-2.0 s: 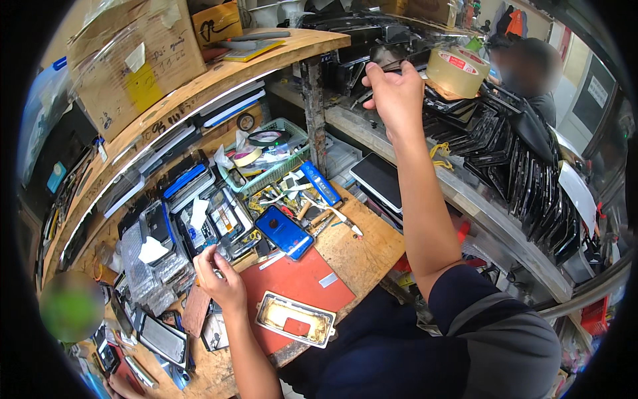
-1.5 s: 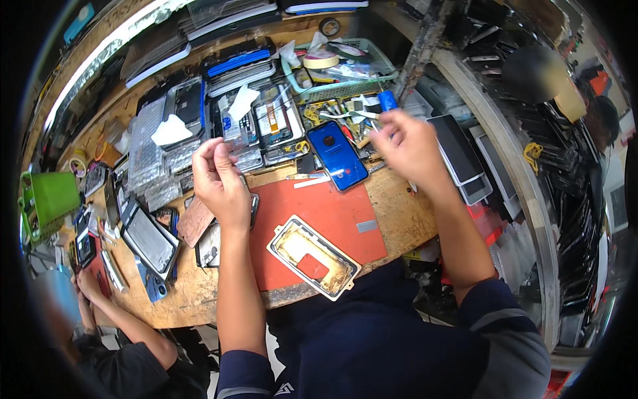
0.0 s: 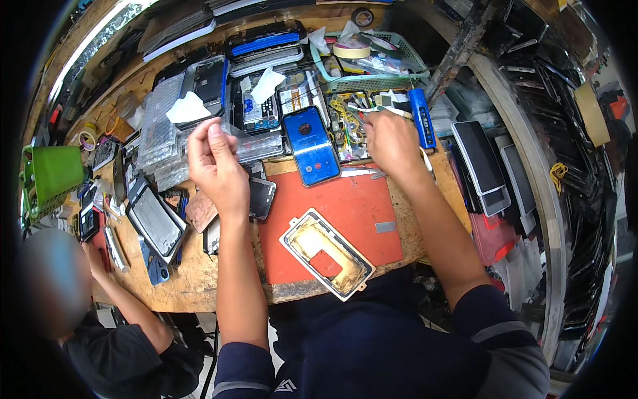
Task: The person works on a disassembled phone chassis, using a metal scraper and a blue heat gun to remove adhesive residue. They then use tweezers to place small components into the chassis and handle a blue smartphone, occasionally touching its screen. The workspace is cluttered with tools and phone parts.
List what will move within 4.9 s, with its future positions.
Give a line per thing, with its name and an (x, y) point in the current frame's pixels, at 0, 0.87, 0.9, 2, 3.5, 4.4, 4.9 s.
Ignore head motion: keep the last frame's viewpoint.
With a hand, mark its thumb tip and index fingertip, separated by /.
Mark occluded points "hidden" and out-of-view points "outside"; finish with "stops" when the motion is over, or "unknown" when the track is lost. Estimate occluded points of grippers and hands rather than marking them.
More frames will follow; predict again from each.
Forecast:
clear adhesive tape strip: (235, 134) (357, 164) (356, 162) (297, 140) (309, 146) stops
red thread snips: hidden (373, 132) (371, 129) (437, 68) (318, 152) stops
left hand: (214, 127)/(219, 121) (353, 190)/(356, 173) (353, 188)/(356, 173) (283, 129)/(288, 128) (304, 149)/(302, 144) (303, 148)/(306, 149) (307, 152)/(310, 152)
right hand: (362, 129)/(366, 125) (377, 146)/(381, 129) (377, 145)/(379, 128) (427, 83)/(429, 71) (324, 158)/(312, 155) (326, 155)/(314, 150) (326, 155)/(315, 151)

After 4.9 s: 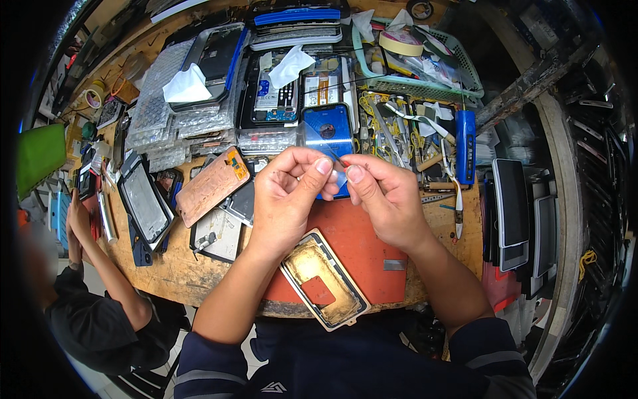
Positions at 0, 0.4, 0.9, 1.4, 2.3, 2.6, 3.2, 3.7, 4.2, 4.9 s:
clear adhesive tape strip: (329, 156) (334, 161) (329, 169) (333, 175) (339, 152) (354, 153) (344, 152) (366, 159) (370, 145) hidden
red thread snips: (341, 166) (340, 161) (339, 166) (341, 164) (364, 162) (394, 157) (452, 71) (382, 152) (417, 139) (440, 123)
stack of grey phone screens: (146, 203) (146, 203) (146, 203) (146, 203) (146, 203) (146, 203) (146, 203) (146, 203) (146, 203) (136, 191)
left hand: (325, 163)/(328, 162) (336, 171)/(336, 170) (320, 160)/(321, 158) (326, 164)/(326, 164) (334, 161)/(331, 159) (343, 148)/(339, 146) (336, 151)/(336, 145) (356, 158)/(358, 156) (357, 156)/(355, 147) (165, 179)/(140, 174)
right hand: (347, 174)/(335, 161) (347, 172)/(333, 159) (344, 175)/(330, 161) (345, 173)/(332, 161) (358, 165)/(346, 158) (373, 154)/(371, 163) (434, 61)/(427, 75) (371, 165)/(366, 177) (394, 143)/(397, 151) (420, 117)/(419, 124)

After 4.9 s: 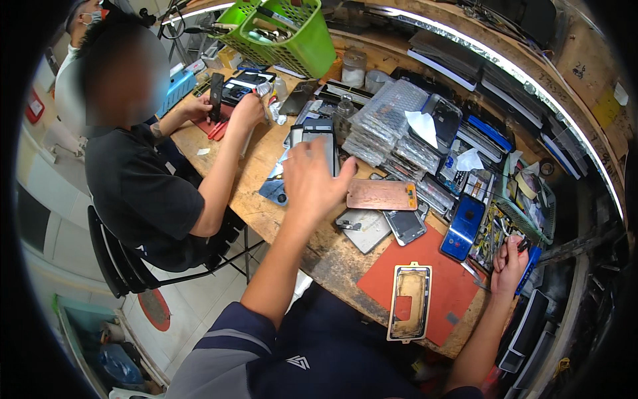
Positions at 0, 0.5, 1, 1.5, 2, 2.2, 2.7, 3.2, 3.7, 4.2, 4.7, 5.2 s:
clear adhesive tape strip: hidden hidden hidden (472, 242) (458, 238) (459, 241) (463, 237) (462, 230) (457, 232) (460, 235) (449, 243) (455, 243)
red thread snips: (520, 246) (517, 243) (514, 242) (493, 253) (484, 253) (484, 255) (494, 252) (455, 259) (454, 258) (454, 251) (452, 262) (472, 252)
stack of grey phone screens: (319, 148) (319, 161) (325, 169) (317, 175) stops
left hand: (354, 162)/(331, 140) (326, 197)/(307, 158) (327, 194)/(320, 159) (465, 242)/(460, 238) (451, 236)/(449, 236) (450, 236)/(449, 234) (450, 230)/(452, 223) (451, 226)/(452, 208) (451, 232)/(454, 213) (452, 236)/(457, 222) (450, 239)/(449, 237) (450, 240)/(447, 242)
right hand: (512, 237)/(509, 241) (508, 234)/(505, 239) (503, 234)/(500, 238) (475, 244)/(475, 246) (472, 239)/(467, 242) (468, 242)/(465, 245) (478, 241)/(475, 241) (465, 242)/(448, 236) (461, 243)/(450, 234) (459, 245)/(448, 237) (446, 247)/(437, 247) (461, 241)/(459, 241)

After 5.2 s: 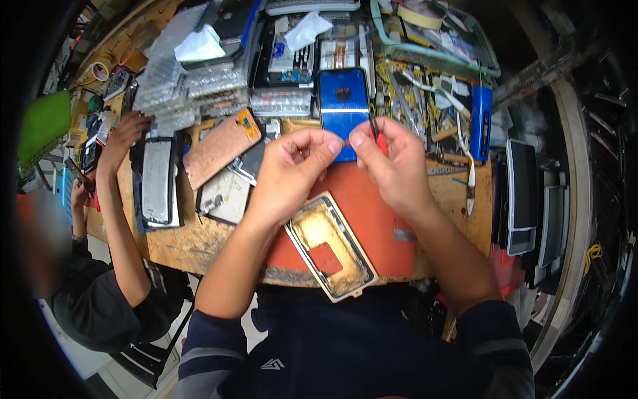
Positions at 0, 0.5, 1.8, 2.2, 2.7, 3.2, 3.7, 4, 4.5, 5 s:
clear adhesive tape strip: (346, 143) (351, 139) (338, 138) (337, 141) (259, 204) (336, 244) (364, 257) (373, 257) (364, 265) (351, 268)
red thread snips: (380, 141) (390, 136) (347, 143) (347, 141) (392, 184) (401, 192) (409, 197) stops
left hand: (335, 144)/(337, 146) (336, 146)/(339, 145) (331, 141)/(332, 138) (330, 140)/(331, 140) (258, 207)/(260, 205) (329, 246)/(328, 244) (352, 257)/(351, 255) (357, 263)/(358, 258) (356, 269)/(356, 264) (345, 269)/(343, 268)
right hand: (350, 138)/(350, 137) (362, 132)/(359, 135) (351, 139)/(332, 138) (352, 138)/(334, 137) (387, 197)/(371, 174) (404, 208)/(406, 207) (376, 256)/(375, 252) (382, 257)/(383, 259) (368, 264)/(370, 262) (353, 269)/(355, 263)

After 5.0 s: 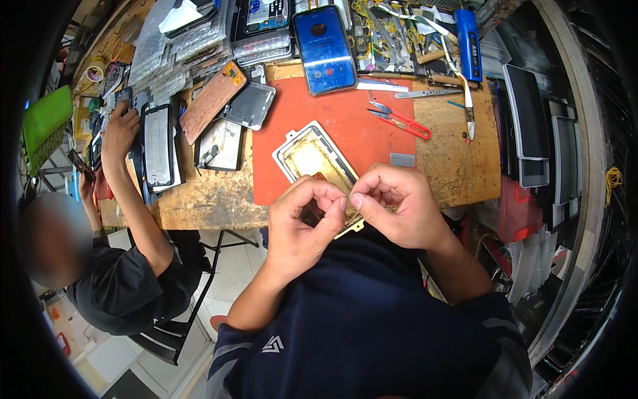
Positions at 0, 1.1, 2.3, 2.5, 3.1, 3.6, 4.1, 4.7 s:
clear adhesive tape strip: (348, 199) (344, 211) (344, 210) (343, 206) (340, 205) (337, 198) (332, 198) (325, 187)
left hand: (342, 201)/(339, 200) (338, 215)/(340, 211) (336, 214)/(337, 206) (335, 212)/(336, 205) (331, 210)/(332, 203) (323, 205)/(321, 199) (326, 201)/(322, 196) (312, 194)/(312, 188)
right hand: (350, 200)/(352, 194) (348, 213)/(349, 211) (350, 208)/(349, 208) (347, 208)/(348, 206) (345, 207)/(345, 203) (347, 201)/(350, 194) (338, 207)/(335, 189) (368, 182)/(365, 174)

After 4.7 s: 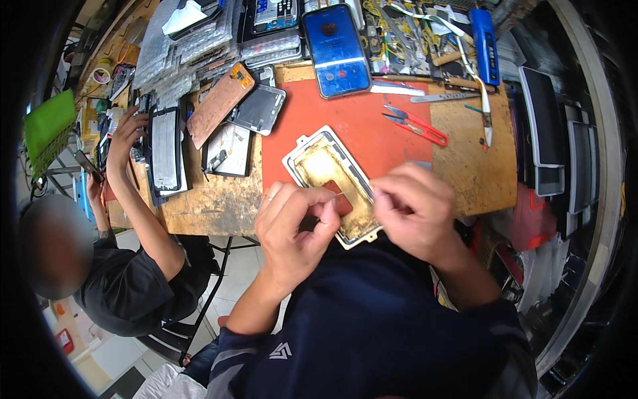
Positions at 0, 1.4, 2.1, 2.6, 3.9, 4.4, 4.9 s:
clear adhesive tape strip: (337, 196) (317, 150) (323, 144) (318, 146) (305, 158) (311, 157) (311, 156)
left hand: (324, 202)/(324, 197) (302, 167)/(305, 149) (308, 168)/(308, 151) (309, 169)/(309, 151) (290, 182)/(285, 165) (306, 181)/(313, 152) (310, 182)/(314, 153)
right hand: (382, 191)/(380, 182) (455, 181)/(457, 173) (360, 166)/(342, 141) (350, 161)/(333, 143) (352, 171)/(328, 148) (372, 137)/(350, 120) (380, 109)/(352, 77)

